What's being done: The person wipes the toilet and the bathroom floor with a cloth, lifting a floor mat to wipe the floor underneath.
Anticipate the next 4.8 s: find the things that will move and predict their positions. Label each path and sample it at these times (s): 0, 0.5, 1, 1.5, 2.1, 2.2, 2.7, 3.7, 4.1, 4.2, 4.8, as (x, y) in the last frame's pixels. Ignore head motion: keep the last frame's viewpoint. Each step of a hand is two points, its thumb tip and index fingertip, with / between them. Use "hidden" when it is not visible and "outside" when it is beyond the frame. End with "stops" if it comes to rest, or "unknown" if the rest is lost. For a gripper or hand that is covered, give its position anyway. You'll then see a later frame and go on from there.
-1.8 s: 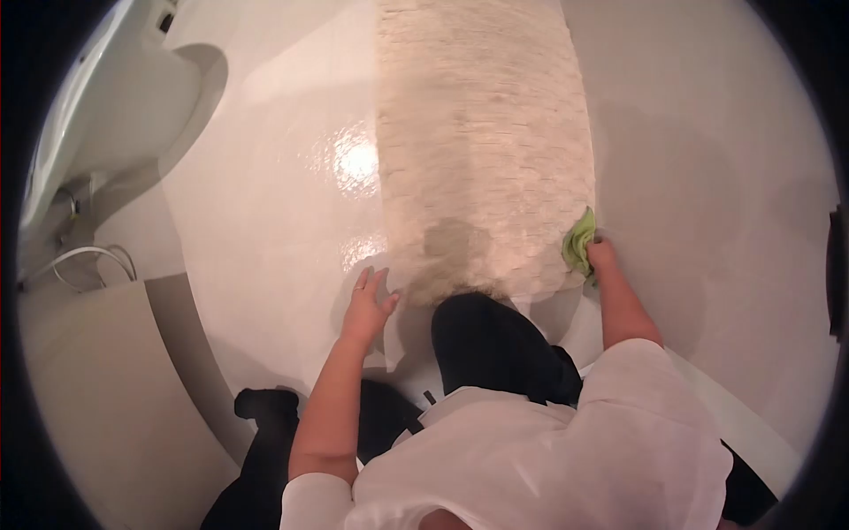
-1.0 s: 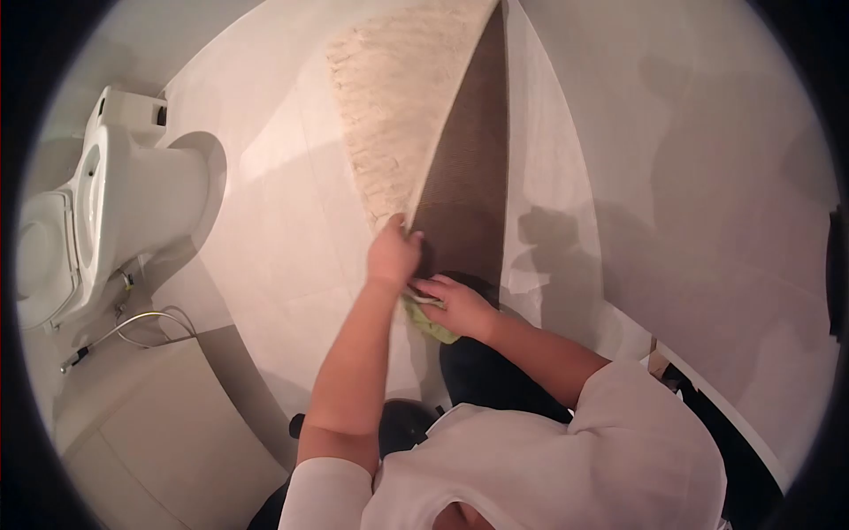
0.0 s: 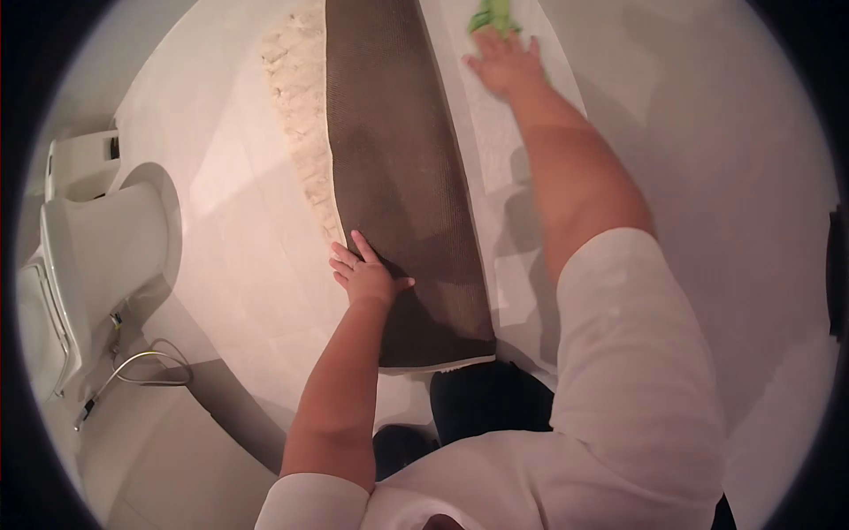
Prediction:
green cleaning cloth: (494, 17) (609, 304) (573, 285) (553, 342) (424, 474) (373, 510) hidden hidden outside outside outside
beige bath mat: (385, 179) (389, 188) (407, 188) (452, 151) stops
left hand: (408, 283)/(349, 233) (398, 291)/(342, 246) (575, 382)/(558, 325) outside/(292, 518) (244, 514)/(214, 489) (236, 494)/(213, 463) outside/(226, 529) unknown
right hand: (477, 62)/(483, 34) (585, 335)/(598, 313) (579, 322)/(575, 308) (556, 339)/(555, 333) (407, 452)/(413, 428) (363, 504)/(369, 479) unknown

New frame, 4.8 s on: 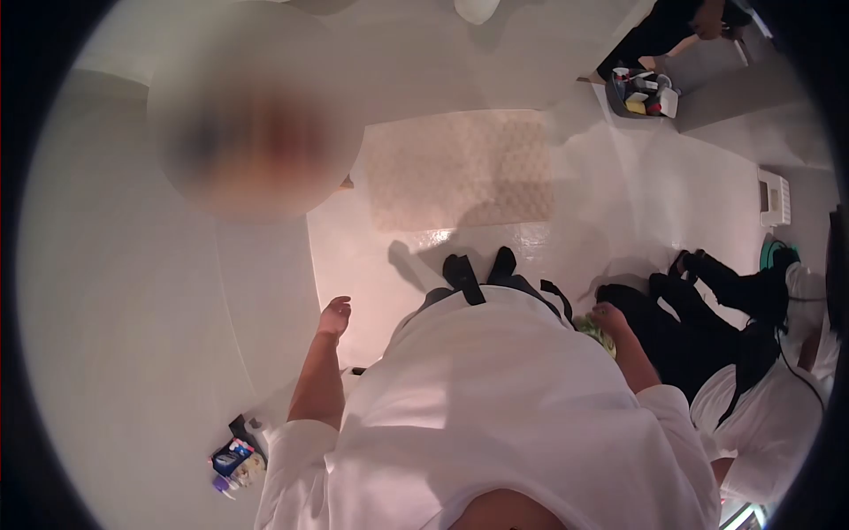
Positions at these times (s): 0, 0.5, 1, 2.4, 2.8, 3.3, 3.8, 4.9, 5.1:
green cleaning cloth: (594, 333) (625, 320) (602, 355) hidden hidden (519, 347) hidden (569, 343) (568, 344)
left hand: (346, 308)/(349, 300) (407, 291)/(409, 280) (399, 308)/(399, 298) (676, 496)/(707, 474) unknown
right hand: (592, 314)/(597, 305) (629, 304)/(631, 298) (605, 338)/(608, 335) (614, 306)/(618, 303) (584, 325)/(590, 319) (528, 344)/(535, 339) (557, 365)/(560, 364) (564, 344)/(575, 331) (563, 346)/(574, 334)

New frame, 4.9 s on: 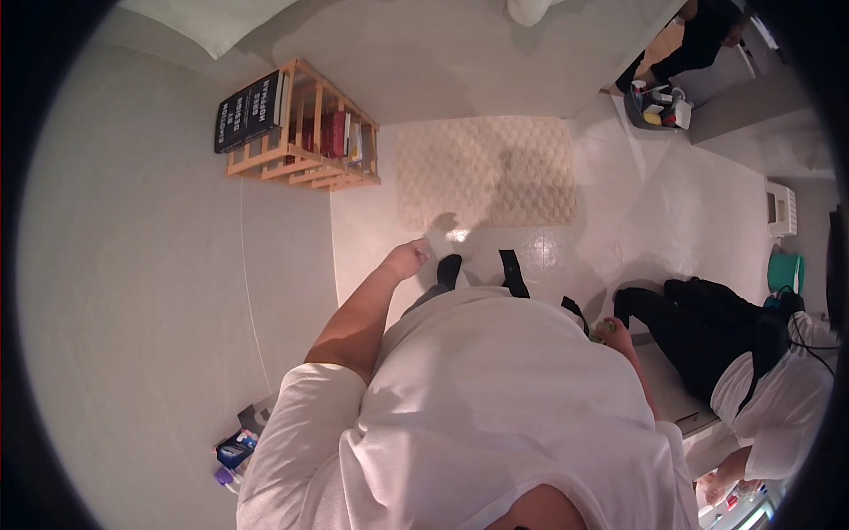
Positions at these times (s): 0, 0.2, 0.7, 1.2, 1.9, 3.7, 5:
green cleaning cloth: (601, 331) (600, 333) (597, 324) (590, 326) (591, 352) hidden (644, 339)
left hand: (425, 257)/(425, 241) (429, 259)/(430, 246) (397, 289)/(395, 276) (409, 280)/(406, 261) (433, 250)/(434, 241) unknown
right hand: (597, 332)/(606, 321) (595, 334)/(604, 323) (596, 329)/(599, 320) (593, 328)/(597, 319) (590, 345)/(595, 338) unknown

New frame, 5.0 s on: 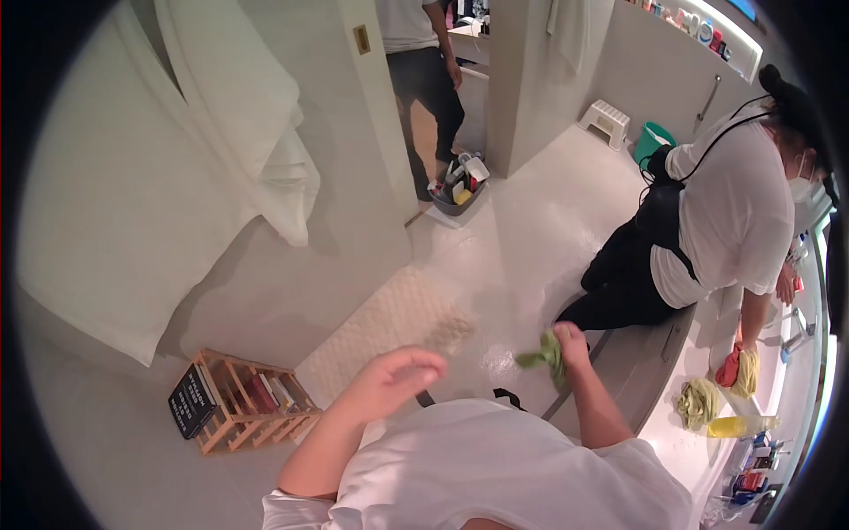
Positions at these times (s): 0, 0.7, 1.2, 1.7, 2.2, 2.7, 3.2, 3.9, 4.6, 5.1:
green cleaning cloth: (545, 356) (483, 318) (464, 305) (460, 216) (476, 187) (430, 143) (318, 92) (299, 221) (308, 206) (313, 319)
white folded towel: (252, 106) (252, 106) (252, 106) (252, 106) (213, 132) (215, 185) (218, 187) (223, 199) (266, 160) (266, 160)
left hand: (434, 383)/(443, 373) (472, 315)/(468, 306) (476, 343)/(480, 327) (359, 132)/(357, 118) (248, 165)/(235, 160) (224, 177)/(202, 181) (217, 207)/(198, 202) (211, 215)/(196, 212) (294, 240)/(293, 240) (335, 298)/(330, 296)
right hand: (555, 331)/(552, 332) (499, 315)/(498, 287) (474, 286)/(446, 293) (475, 195)/(456, 197) (494, 169)/(493, 168) (446, 120)/(440, 124) (311, 74)/(312, 57) (312, 201)/(301, 205) (309, 216)/(304, 215) (331, 301)/(322, 312)

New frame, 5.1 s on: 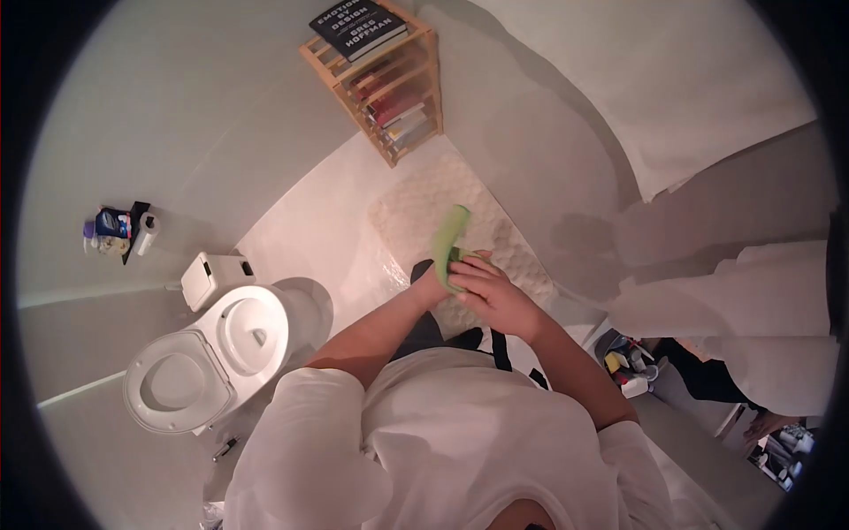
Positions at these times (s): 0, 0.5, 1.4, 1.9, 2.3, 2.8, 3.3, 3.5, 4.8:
green cleaning cloth: (450, 246) (483, 232) (506, 171) (499, 135) (463, 186) (397, 284) (354, 274) (362, 281) (419, 375)
left hand: (482, 279)/(491, 265) (471, 227)/(470, 211) (388, 382)/(386, 386) (417, 376)/(410, 371) (471, 470)/(469, 469) (470, 460)/(469, 459) (544, 421)/(545, 421) (542, 420)/(542, 420) (584, 498)/(579, 497)
right hand: (466, 293)/(452, 273) (495, 206)/(485, 199) (503, 179)/(498, 162) (542, 190)/(538, 182) (553, 237)/(547, 230) (386, 273)/(380, 283) (342, 271)/(344, 280) (351, 281)/(352, 287) (420, 377)/(407, 369)

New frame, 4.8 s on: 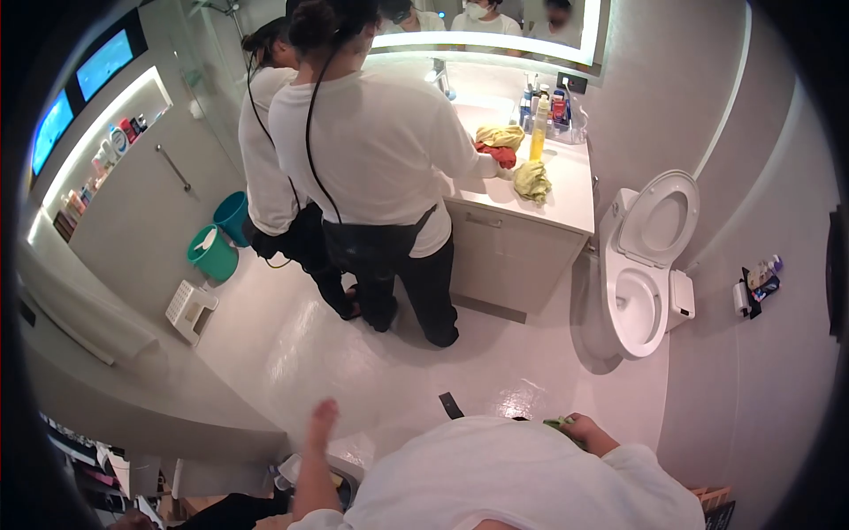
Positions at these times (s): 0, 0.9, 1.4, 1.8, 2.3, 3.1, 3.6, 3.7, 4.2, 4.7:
green cleaning cloth: (560, 425) hidden hidden (544, 380) hidden hidden hidden hidden hidden (576, 462)
left hand: (329, 409)/(331, 404) (511, 520)/(572, 468) outside/(513, 501) (437, 528)/(459, 490) outside/(404, 515) (403, 428)/(400, 411) outside outside outside outside
right hand: (562, 427)/(568, 420) (573, 398)/(574, 389) (571, 396)/(572, 386) (555, 381)/(556, 369) (558, 392)/(559, 382) unknown

